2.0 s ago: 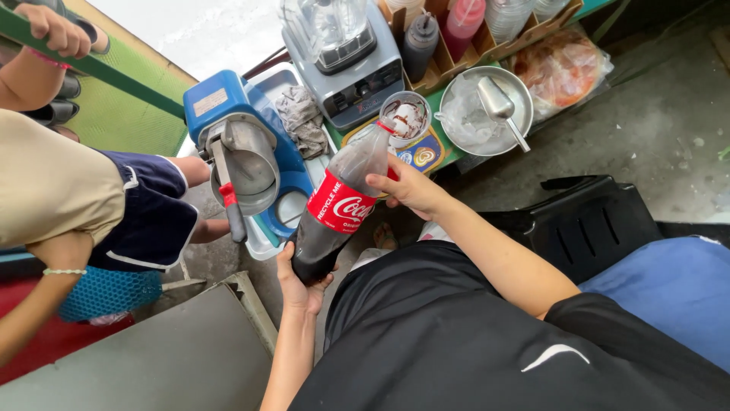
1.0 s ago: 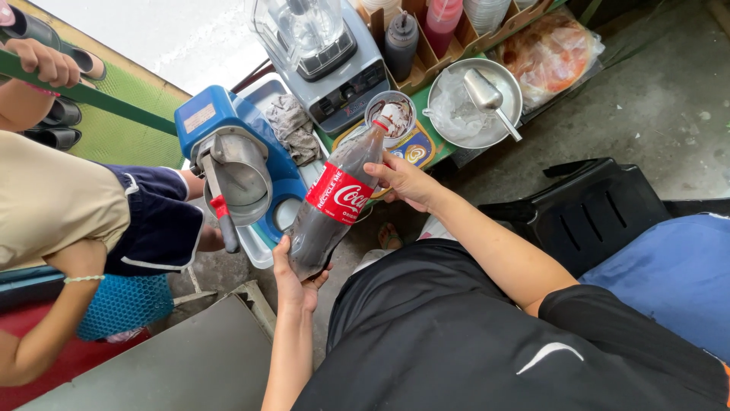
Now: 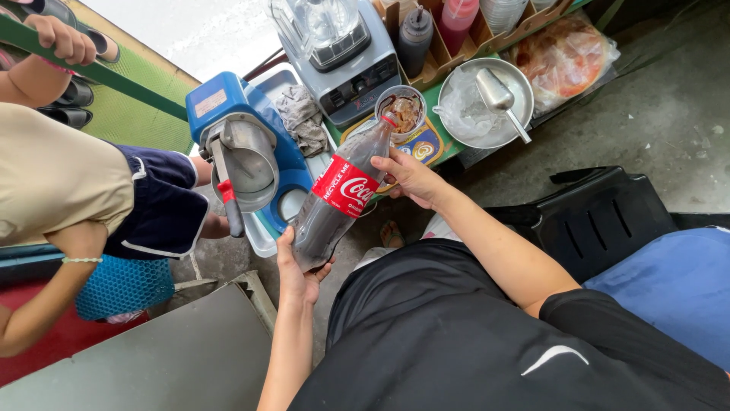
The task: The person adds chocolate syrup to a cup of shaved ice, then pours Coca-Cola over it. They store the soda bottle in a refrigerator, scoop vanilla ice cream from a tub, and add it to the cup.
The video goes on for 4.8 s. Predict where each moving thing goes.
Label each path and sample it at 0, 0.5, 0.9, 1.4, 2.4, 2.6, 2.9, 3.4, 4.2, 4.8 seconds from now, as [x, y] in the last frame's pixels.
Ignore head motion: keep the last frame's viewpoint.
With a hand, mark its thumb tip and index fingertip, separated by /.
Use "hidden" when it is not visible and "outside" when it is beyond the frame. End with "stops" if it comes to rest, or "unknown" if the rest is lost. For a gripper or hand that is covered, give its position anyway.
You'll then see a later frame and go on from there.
left hand: [289, 222]/[319, 236] [289, 220]/[320, 234] [289, 219]/[320, 234] [289, 220]/[320, 234] [290, 219]/[321, 233] [290, 218]/[320, 233] [290, 218]/[320, 233] [288, 217]/[319, 231] [288, 214]/[319, 229] [301, 218]/[334, 225]

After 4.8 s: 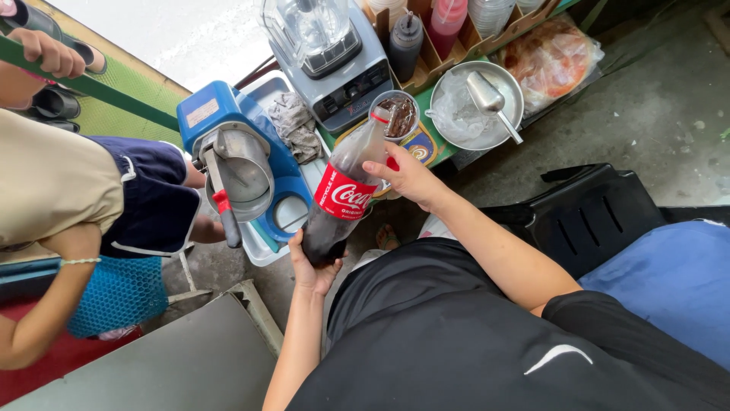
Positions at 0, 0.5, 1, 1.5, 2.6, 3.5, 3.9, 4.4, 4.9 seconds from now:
large Coca-Cola bottle: [344, 194] [356, 208] [368, 225] [371, 215] [333, 237] [297, 320] outside outside outside
red bottle cap: [392, 164] [396, 143] [439, 178] [450, 168] [388, 189] [250, 268] [226, 352] outside outside
left hand: [299, 226]/[333, 233] [311, 225]/[348, 233] [320, 229]/[351, 240] [326, 219]/[358, 222] [290, 249]/[323, 255] [295, 349]/[314, 309] outside/[333, 368] outside outside
right hand: [357, 167]/[364, 150] [408, 127]/[395, 133] [430, 190]/[425, 167] [452, 184]/[451, 164] [389, 210]/[390, 176] [250, 281]/[274, 242] outside outside outside

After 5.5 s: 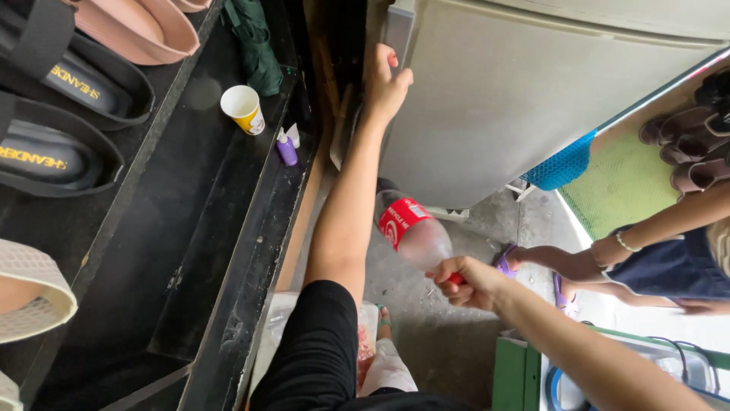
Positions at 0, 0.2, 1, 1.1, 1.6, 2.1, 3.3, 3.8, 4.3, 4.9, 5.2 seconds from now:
large Coca-Cola bottle: [408, 228] [379, 246] [386, 183] [394, 168] [400, 100] [403, 89] hidden hidden hidden hidden hidden
red bottle cap: [455, 279] [411, 289] [386, 234] [390, 214] [395, 157] [399, 116] hidden hidden hidden hidden hidden
grey refrigerator door: [502, 103] [488, 118] [521, 211] [518, 212] [465, 145] [465, 145] [451, 172] [453, 159] stops
left hand: [407, 80]/[393, 67] [407, 119]/[397, 107] [550, 354]/[577, 355] [504, 315]/[532, 337] [347, 239]/[352, 239] [399, 206]/[401, 192] [478, 166]/[429, 146] unknown
right hand: [434, 277]/[453, 277] [393, 287]/[407, 290] [380, 230]/[386, 233] [384, 207]/[390, 211] [389, 125]/[394, 127] [386, 159]/[392, 158] outside outside outside outside outside

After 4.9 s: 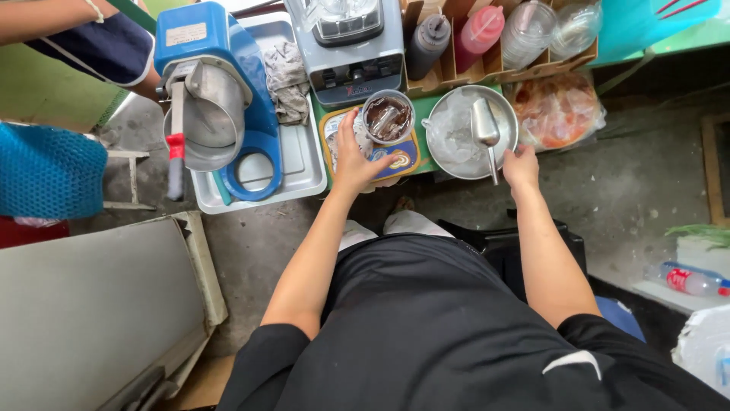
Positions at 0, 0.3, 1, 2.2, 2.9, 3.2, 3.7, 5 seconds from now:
clear plastic cup of ice and cola: [386, 119] [388, 118] [344, 154] [246, 222] [493, 115] stops
metal bowl with ice and scoop: [471, 132] [472, 132] [469, 148] [246, 169] stops
left hand: [396, 160]/[353, 112] [415, 135]/[365, 97] [382, 162]/[314, 136] [288, 230]/[219, 201] [506, 144]/[487, 91] [501, 140]/[486, 88] [371, 181]/[366, 150] [379, 188]/[377, 177]
right hand: [507, 151]/[519, 150] [506, 147]/[517, 146] [517, 156]/[515, 146] [347, 160]/[347, 145] [496, 139]/[496, 110] [499, 136]/[498, 110] [409, 157]/[416, 161] [410, 169]/[422, 172]

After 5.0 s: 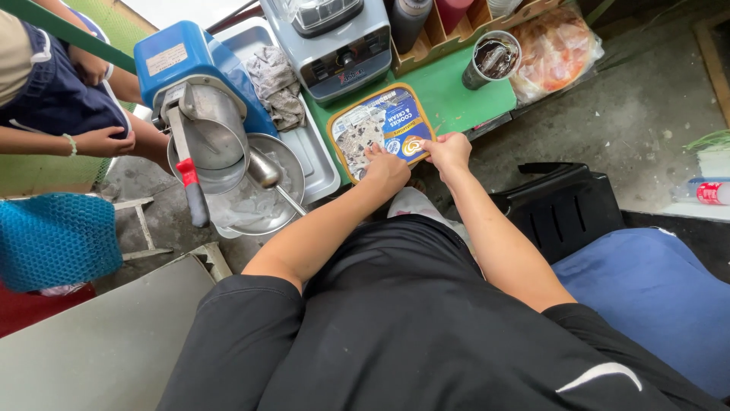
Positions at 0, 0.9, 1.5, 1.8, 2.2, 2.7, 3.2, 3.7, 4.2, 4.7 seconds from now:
yellow tub lid with blue label: [381, 131] [378, 134] [383, 131] [389, 128] [393, 77] [378, 72] [370, 79] stops
left hand: [394, 170]/[390, 160] [408, 155]/[409, 133] [398, 167]/[399, 150] [400, 156]/[402, 141] [379, 83]/[382, 74] [365, 59]/[369, 50] [513, 39]/[521, 9] outside outside outside
right hand: [423, 142]/[436, 142] [423, 136]/[436, 134] [413, 155]/[418, 146] [420, 153]/[421, 143] [423, 157]/[424, 147] [449, 152]/[444, 156] [648, 20]/[658, 21] outside outside outside

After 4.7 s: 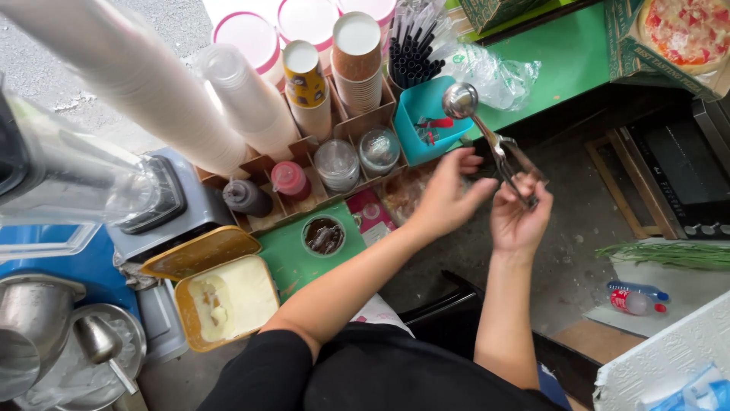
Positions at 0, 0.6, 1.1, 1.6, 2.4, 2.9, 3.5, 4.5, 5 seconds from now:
yellow ice cream tub: [227, 301] [227, 301] [227, 301] [222, 303] [231, 299] [228, 300] [235, 295] [225, 305] [217, 332]
metal squeeze-handle ice cream scoop: [490, 139] [500, 290] [410, 344] [292, 338] [240, 305] [224, 312] [237, 307] [254, 327] [251, 336]
left hand: [486, 180]/[474, 151] [485, 326]/[484, 295] [298, 382]/[300, 370] [186, 348]/[188, 344] [189, 303]/[189, 289] [200, 309]/[191, 290] [201, 305]/[193, 284] [174, 329]/[171, 300] [170, 378]/[163, 349]
right hand: [537, 180]/[532, 181] [454, 319]/[475, 311] [406, 348]/[402, 353] [275, 370]/[292, 331] [244, 323]/[252, 309] [236, 341]/[237, 320] [244, 331]/[252, 302] [246, 337]/[260, 319] [245, 352]/[254, 331]

